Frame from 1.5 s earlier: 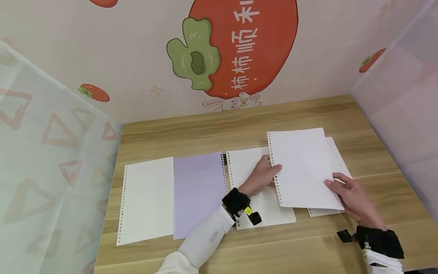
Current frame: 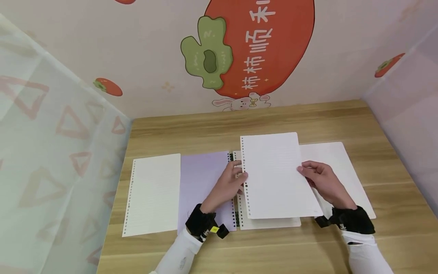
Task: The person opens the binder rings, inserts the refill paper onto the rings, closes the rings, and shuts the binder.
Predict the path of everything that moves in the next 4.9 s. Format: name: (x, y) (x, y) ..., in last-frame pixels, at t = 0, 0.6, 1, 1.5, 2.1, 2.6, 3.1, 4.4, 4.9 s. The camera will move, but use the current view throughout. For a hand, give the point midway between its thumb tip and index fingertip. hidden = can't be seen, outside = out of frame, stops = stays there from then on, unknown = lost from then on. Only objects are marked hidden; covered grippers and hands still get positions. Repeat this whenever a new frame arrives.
white punched refill sheet: (277, 175) (265, 181) (266, 181) (266, 184) (267, 184) (265, 184) (265, 184) (266, 188) (266, 188)
left hand: (241, 167) (231, 172) (233, 175) (237, 173) (237, 174) (237, 186) (242, 212) (246, 218) (275, 193)
right hand: (295, 171) (284, 175) (284, 176) (284, 177) (284, 178) (285, 178) (284, 180) (302, 174) (323, 172)

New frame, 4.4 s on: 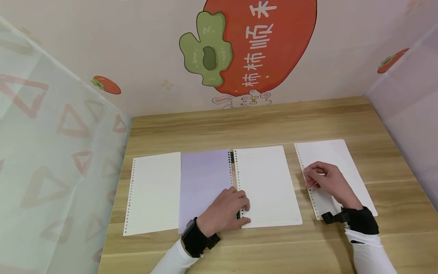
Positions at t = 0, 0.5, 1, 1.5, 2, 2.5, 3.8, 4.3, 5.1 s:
white punched refill sheet: (333, 178) (333, 178) (333, 178) (333, 178) (332, 179) (336, 178) (305, 183) (289, 187) (272, 183)
left hand: (246, 217) (276, 192) (304, 197) (307, 201) (307, 201) unknown
right hand: (303, 172) (324, 170) (346, 175) (348, 178) (353, 174) (361, 180) (326, 185) (309, 183) (290, 176)

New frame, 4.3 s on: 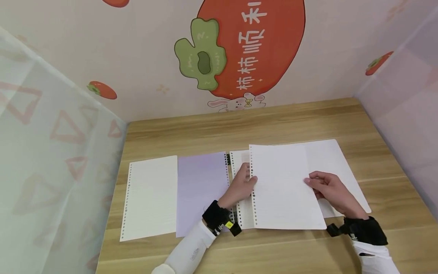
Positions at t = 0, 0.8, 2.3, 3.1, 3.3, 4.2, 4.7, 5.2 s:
white punched refill sheet: (284, 186) (268, 183) (264, 185) stops
left hand: (254, 170) (230, 169) (234, 174) (234, 175) (234, 180) (240, 218) (241, 224) (242, 227)
right hand: (303, 183) (286, 175) (281, 177) (282, 178) (282, 178) (281, 179) (288, 177) (303, 171)

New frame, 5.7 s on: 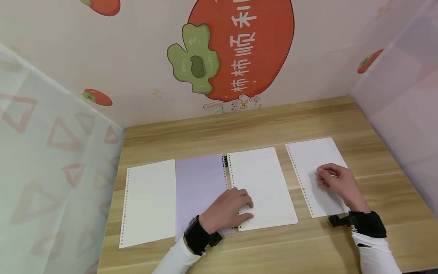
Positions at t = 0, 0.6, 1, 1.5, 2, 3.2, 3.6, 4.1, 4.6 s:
white punched refill sheet: (322, 176) (322, 176) (322, 176) (322, 176) (322, 176) (326, 175) (318, 173) (291, 178) (268, 183)
left hand: (250, 214) (285, 187) (300, 196) (300, 197) (300, 196) (297, 187) (278, 163) (258, 167) (236, 171)
right hand: (316, 170) (343, 170) (349, 170) (351, 168) (350, 167) (347, 173) (337, 175) (311, 178) (291, 174)

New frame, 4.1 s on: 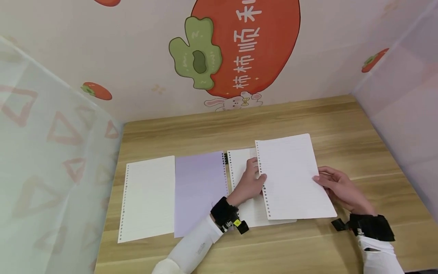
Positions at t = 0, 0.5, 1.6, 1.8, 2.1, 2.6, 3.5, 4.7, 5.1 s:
white punched refill sheet: (292, 177) (269, 182) (262, 183) (262, 183) (262, 183) (261, 183) stops
left hand: (259, 165) (236, 169) (228, 175) (229, 176) (232, 179) (232, 180) (239, 218) (237, 218) (236, 216)
right hand: (311, 178) (292, 173) (283, 177) (282, 178) (283, 178) (282, 177) (281, 179) (266, 158) (233, 154)

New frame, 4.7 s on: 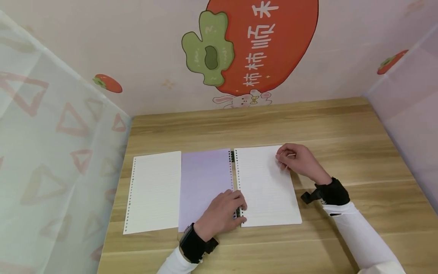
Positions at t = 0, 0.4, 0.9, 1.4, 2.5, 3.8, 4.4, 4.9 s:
left hand: (243, 217) (242, 215) (237, 214) (219, 210) (124, 195) (120, 195) (122, 197) (115, 195)
right hand: (274, 158) (241, 153) (198, 163) (174, 173) unknown

